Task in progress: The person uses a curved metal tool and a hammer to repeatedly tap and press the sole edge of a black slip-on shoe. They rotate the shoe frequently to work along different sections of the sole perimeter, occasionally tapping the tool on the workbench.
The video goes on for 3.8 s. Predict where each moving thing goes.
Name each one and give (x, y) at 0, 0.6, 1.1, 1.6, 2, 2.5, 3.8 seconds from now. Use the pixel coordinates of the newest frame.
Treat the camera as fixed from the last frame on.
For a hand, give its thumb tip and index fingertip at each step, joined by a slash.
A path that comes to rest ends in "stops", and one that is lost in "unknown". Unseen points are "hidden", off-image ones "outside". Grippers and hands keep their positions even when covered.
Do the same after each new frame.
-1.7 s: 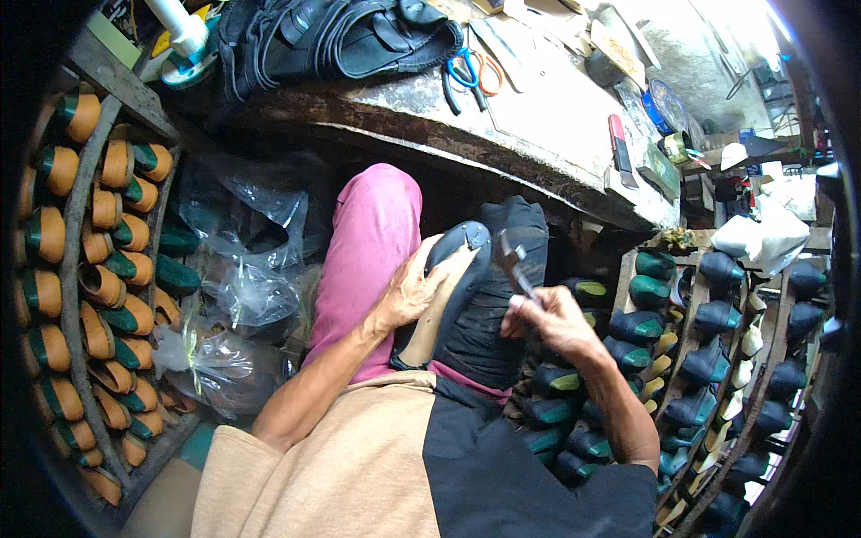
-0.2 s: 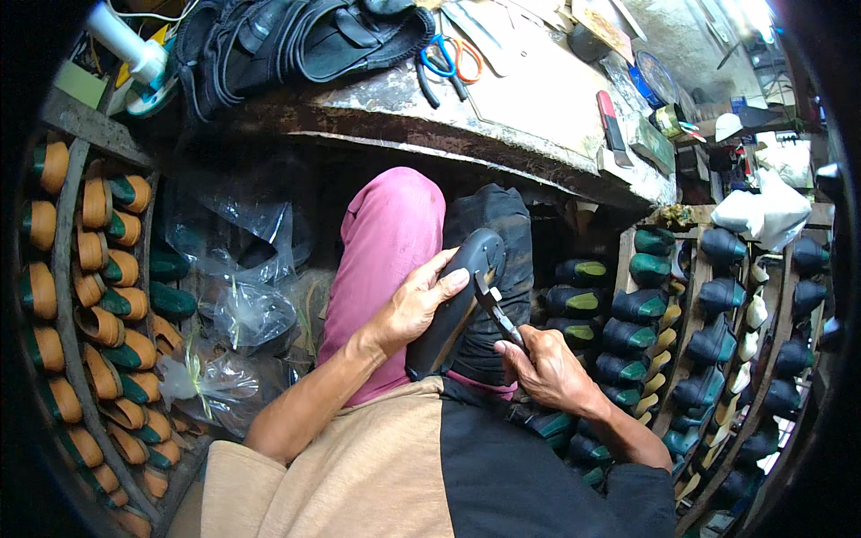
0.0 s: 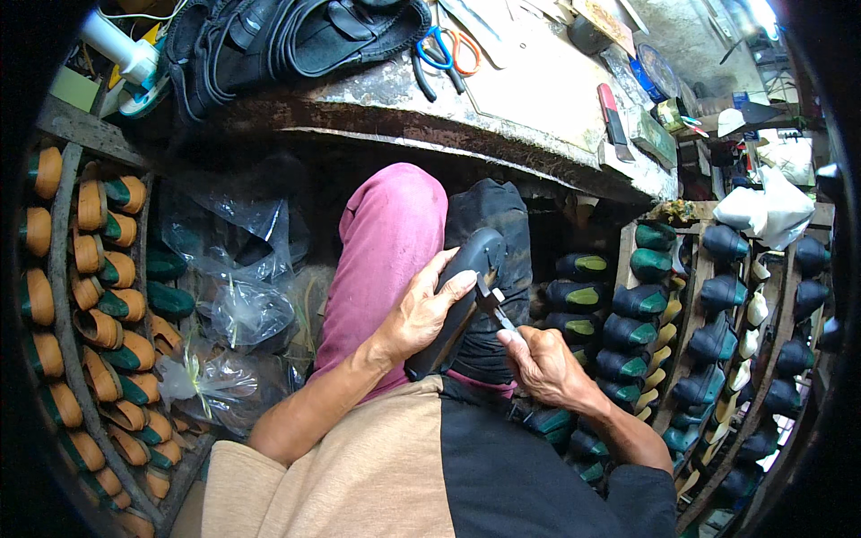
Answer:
black slip-on shoe on a green last: (459, 303) (464, 292) (456, 294) (442, 298) (455, 301) (474, 308) (442, 312)
curved metal lasting pliers: (498, 312) (482, 329) (524, 317) (492, 316) (509, 284) (519, 295) (553, 248)
left hand: (470, 274)/(471, 254) (477, 273)/(463, 249) (462, 255)/(457, 231) (430, 243)/(461, 233) (457, 269)/(464, 243) (482, 283)/(470, 247) (520, 288)/(492, 237)
right hand: (499, 335)/(519, 362) (487, 339)/(473, 378) (528, 334)/(550, 336) (501, 330)/(481, 343) (529, 314)/(541, 309) (529, 321)/(544, 311) (560, 290)/(587, 295)

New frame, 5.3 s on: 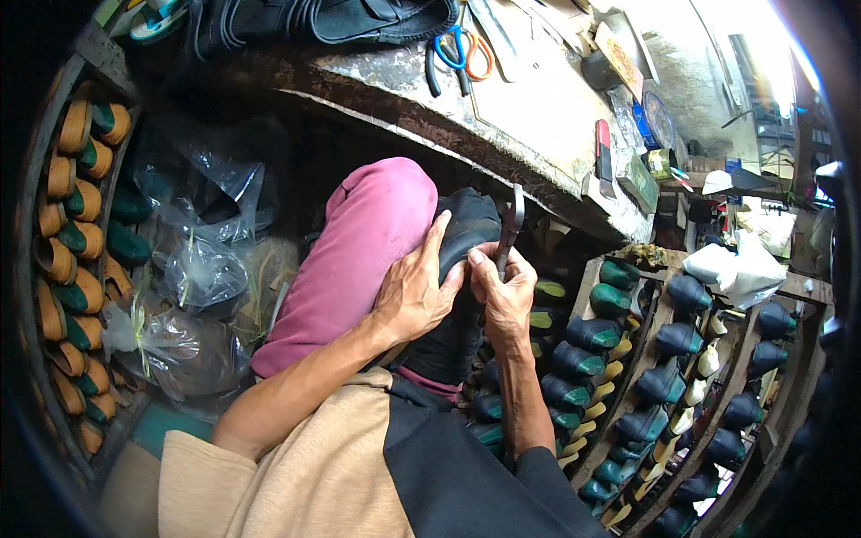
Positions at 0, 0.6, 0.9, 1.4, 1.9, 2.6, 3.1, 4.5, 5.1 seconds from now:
black slip-on shoe on a green last: (453, 258) (451, 246) (441, 259) (424, 271) (407, 289) (416, 299) (440, 281) (435, 259) (444, 261)
curved metal lasting pliers: (510, 233) (494, 233) (505, 270) (465, 265) (482, 329) (466, 291) (471, 303) (552, 80) (522, 175)
left hand: (457, 269)/(442, 211) (454, 256)/(432, 200) (452, 256)/(429, 205) (452, 265)/(426, 202) (395, 246)/(421, 245) (420, 260)/(442, 260) (454, 276)/(441, 263) (445, 269)/(428, 249) (453, 276)/(436, 255)
right hand: (472, 251)/(471, 256) (470, 260)/(465, 255) (482, 298)/(525, 243) (462, 295)/(491, 236) (474, 345)/(469, 361) (479, 324)/(491, 320) (476, 320)/(482, 317) (541, 91)/(546, 90) (503, 195)/(503, 201)

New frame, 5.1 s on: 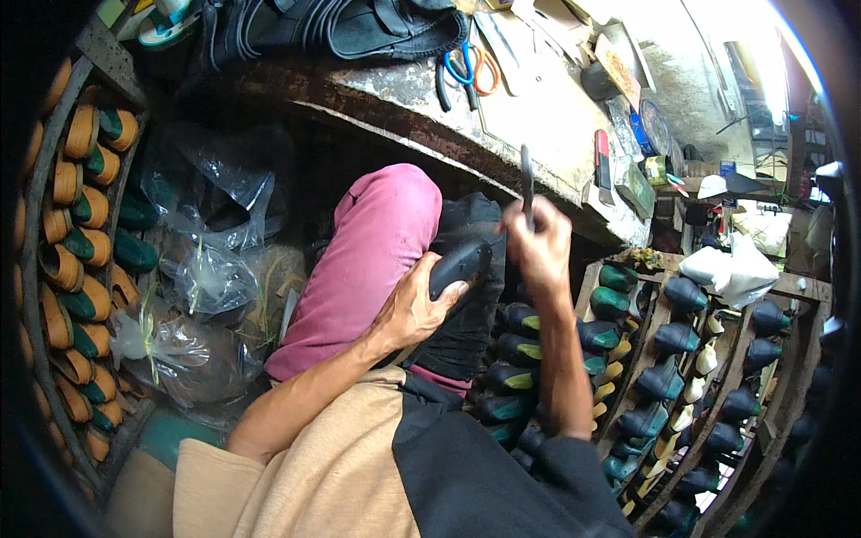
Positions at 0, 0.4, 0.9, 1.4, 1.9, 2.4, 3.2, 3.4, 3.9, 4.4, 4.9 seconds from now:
black slip-on shoe on a green last: (453, 273) (459, 278) (451, 276) (442, 290) (434, 279) (423, 266) (422, 291) (422, 290) (436, 278) (415, 279) (412, 280)
curved metal lasting pliers: (527, 191) (503, 267) (480, 271) (503, 308) (467, 298) (465, 339) (420, 342) (416, 338) (405, 341) (383, 328) (515, 279)
left hand: (463, 287)/(445, 267) (462, 294)/(453, 277) (456, 290)/(446, 272) (453, 288)/(442, 272) (449, 285)/(438, 262) (395, 254)/(376, 210) (378, 300)/(356, 253) (381, 303)/(354, 255) (409, 292)/(358, 234) (388, 287)/(362, 245) (401, 292)/(361, 263)
right hand: (509, 210)/(510, 215) (469, 284)/(468, 285) (459, 288)/(459, 286) (468, 331)/(469, 316) (455, 325)/(466, 317) (453, 370)/(453, 378) (413, 374)/(429, 384) (413, 377)/(435, 382) (400, 365)/(411, 361) (391, 349)/(402, 345) (465, 317)/(454, 345)

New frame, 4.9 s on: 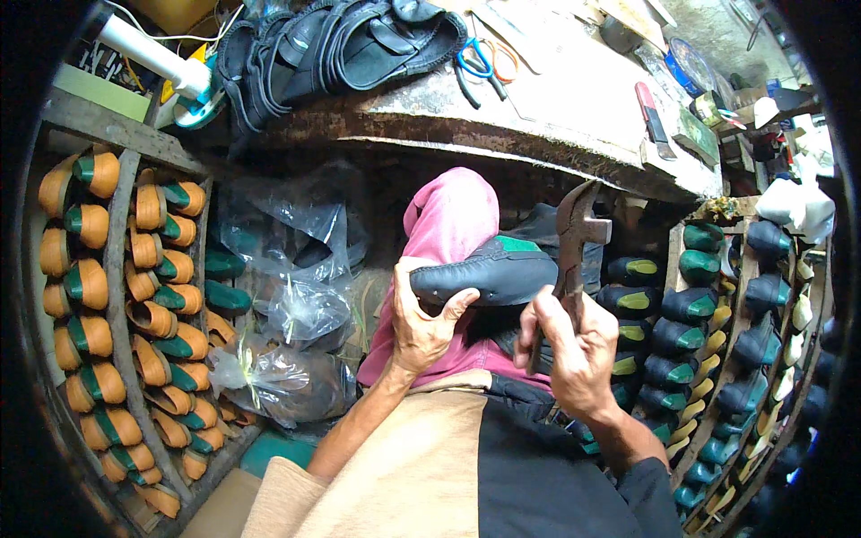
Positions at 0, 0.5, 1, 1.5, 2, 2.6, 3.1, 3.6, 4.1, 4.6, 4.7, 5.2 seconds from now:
black slip-on shoe on a green last: (484, 277) (479, 279) (502, 274) (500, 269) (502, 263) (477, 257) (476, 253) (498, 267) (498, 263) (509, 270) (507, 272) (475, 270)
curved metal lasting pliers: (574, 256) (501, 263) (488, 273) (588, 79) (557, 68) (516, 207) (516, 222) (515, 261) (552, 277) (483, 274) (503, 285) (622, 160)
left hand: (475, 291)/(433, 270) (477, 291)/(435, 269) (479, 279)/(441, 264) (488, 256)/(442, 251) (490, 253)/(447, 244) (502, 260)/(454, 245) (500, 259)/(451, 243) (502, 262)/(455, 245) (489, 266)/(449, 244) (492, 275)/(453, 247) (489, 275)/(453, 247) (479, 303)/(465, 249)
right hand: (530, 304)/(525, 334) (495, 299)/(508, 329) (504, 300)/(514, 308) (587, 99)/(594, 98) (563, 100)/(572, 99) (500, 248)/(504, 247) (502, 271)/(513, 263) (522, 320)/(535, 257) (520, 327)/(534, 273) (508, 335)/(509, 281) (508, 335)/(512, 281) (614, 180)/(630, 147)

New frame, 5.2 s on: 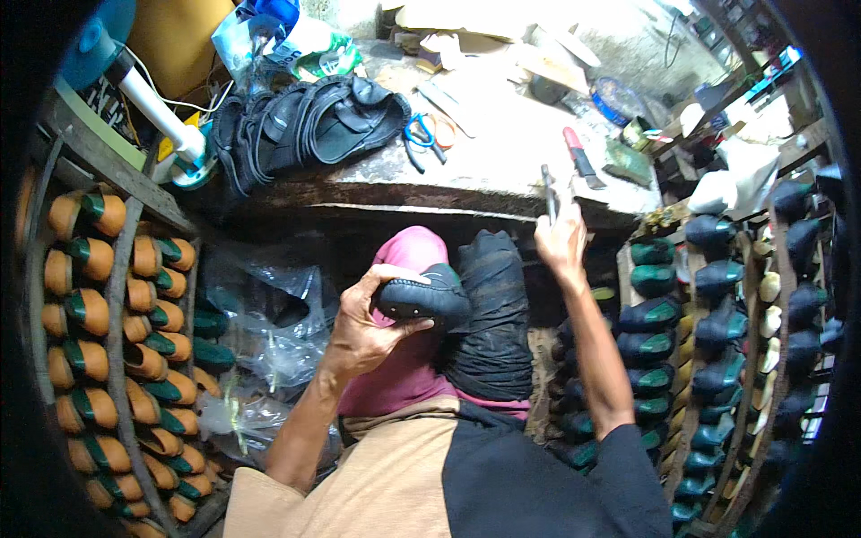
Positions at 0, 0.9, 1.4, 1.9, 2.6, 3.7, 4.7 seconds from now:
black slip-on shoe on a green last: (425, 299) (431, 298) (466, 303) (477, 308) (481, 312) (463, 324) (433, 304)
wooden-handled cobbler's hammer: hidden hidden (545, 301) (563, 330) (586, 330) (520, 304) (497, 330)
left hand: (432, 327)/(415, 282) (434, 350)/(415, 300) (487, 352)/(488, 304) (499, 350)/(505, 310) (499, 347)/(502, 312) (483, 369)/(484, 293) (422, 343)/(424, 300)
right hand: (547, 217)/(558, 185) (514, 249)/(517, 254) (541, 320)/(540, 335) (575, 360)/(577, 343) (572, 354)/(597, 352) (559, 316)/(578, 340) (512, 355)/(536, 361)

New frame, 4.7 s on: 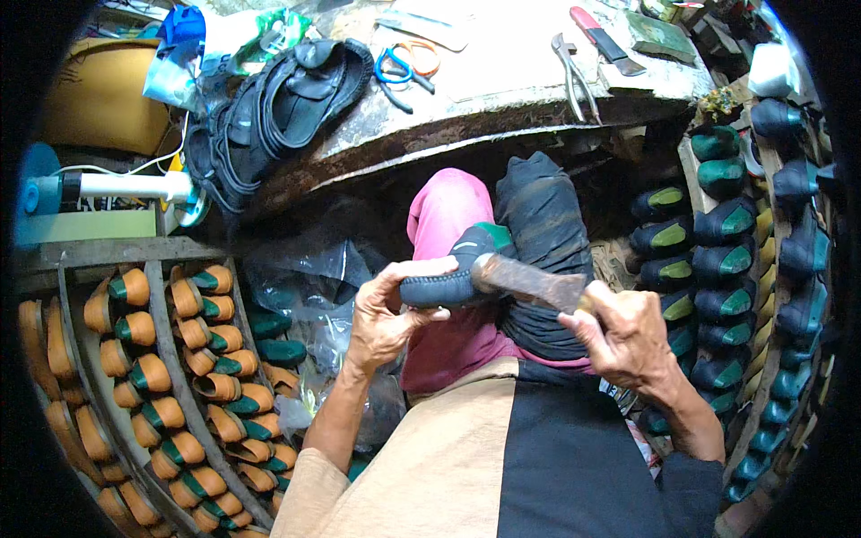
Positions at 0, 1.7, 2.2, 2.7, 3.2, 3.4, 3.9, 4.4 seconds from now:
black slip-on shoe on a green last: (457, 270) (471, 275) (475, 271) (496, 268) (524, 272) (542, 274) (494, 247) (465, 263)
wooden-handled cobbler's hammer: (541, 288) (565, 321) (580, 310) (604, 287) (629, 271) (670, 292) (701, 250) (645, 256)
left hand: (453, 319)/(444, 268) (462, 323)/(452, 274) (474, 323)/(465, 273) (516, 316)/(513, 269) (555, 307)/(553, 257) (565, 309)/(569, 254) (554, 274)/(550, 229) (544, 274)/(530, 225)
right hand: (561, 320)/(594, 319) (555, 343)/(562, 328) (580, 342)/(575, 313) (612, 322)/(605, 300) (638, 313)/(649, 322) (660, 330)/(663, 307) (692, 289)/(673, 277) (628, 284)/(621, 256)

